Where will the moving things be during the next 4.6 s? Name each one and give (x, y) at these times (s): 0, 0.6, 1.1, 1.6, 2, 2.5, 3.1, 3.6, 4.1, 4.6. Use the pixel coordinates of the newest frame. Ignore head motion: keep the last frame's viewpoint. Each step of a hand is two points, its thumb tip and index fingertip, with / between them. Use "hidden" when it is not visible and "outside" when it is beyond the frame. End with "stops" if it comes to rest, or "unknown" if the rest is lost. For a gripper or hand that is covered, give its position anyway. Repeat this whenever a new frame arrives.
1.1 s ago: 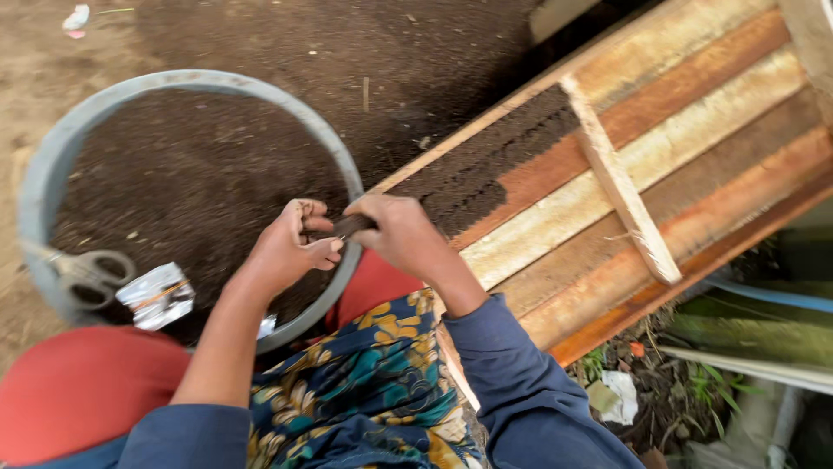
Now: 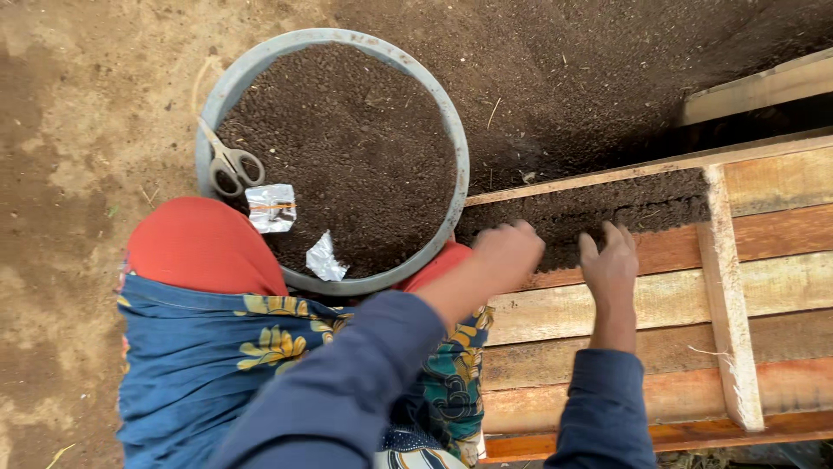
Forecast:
small clear plastic seedling bag: hidden (331, 234) (345, 213) (334, 218) (336, 215) (361, 210) (361, 203) (355, 215) (364, 204) (366, 204)
left hand: (524, 249)/(520, 245) (329, 240)/(318, 235) (344, 202)/(344, 195) (334, 198)/(336, 211) (326, 198)/(335, 202) (347, 206)/(362, 198) (357, 214)/(363, 193) (364, 223)/(370, 191) (383, 218)/(374, 184) (381, 226)/(388, 184)
right hand: (583, 239)/(606, 224) (379, 212)/(373, 182) (339, 199)/(349, 185) (330, 211)/(340, 213) (335, 203)/(349, 155) (387, 133)/(376, 142) (346, 172)/(336, 171) (362, 216)/(350, 197) (402, 135)/(389, 154) (345, 225)/(338, 177)

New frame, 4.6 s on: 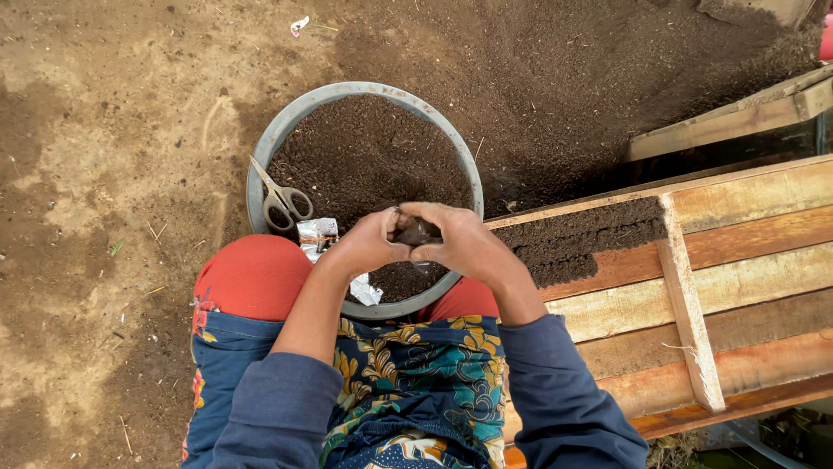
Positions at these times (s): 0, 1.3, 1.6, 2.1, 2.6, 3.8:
small clear plastic seedling bag: (422, 267) (478, 238) (459, 237) (424, 231) (402, 247) (383, 237)
left hand: (424, 251)/(423, 215) (395, 245)/(392, 225) (393, 218)/(397, 208) (403, 222)/(398, 202) (403, 203)/(396, 218) (387, 236)/(395, 224)
right hand: (412, 250)/(401, 209) (582, 246)/(585, 262) (526, 224)/(533, 221) (403, 213)/(410, 209) (406, 211)/(409, 207) (433, 169)/(418, 175)

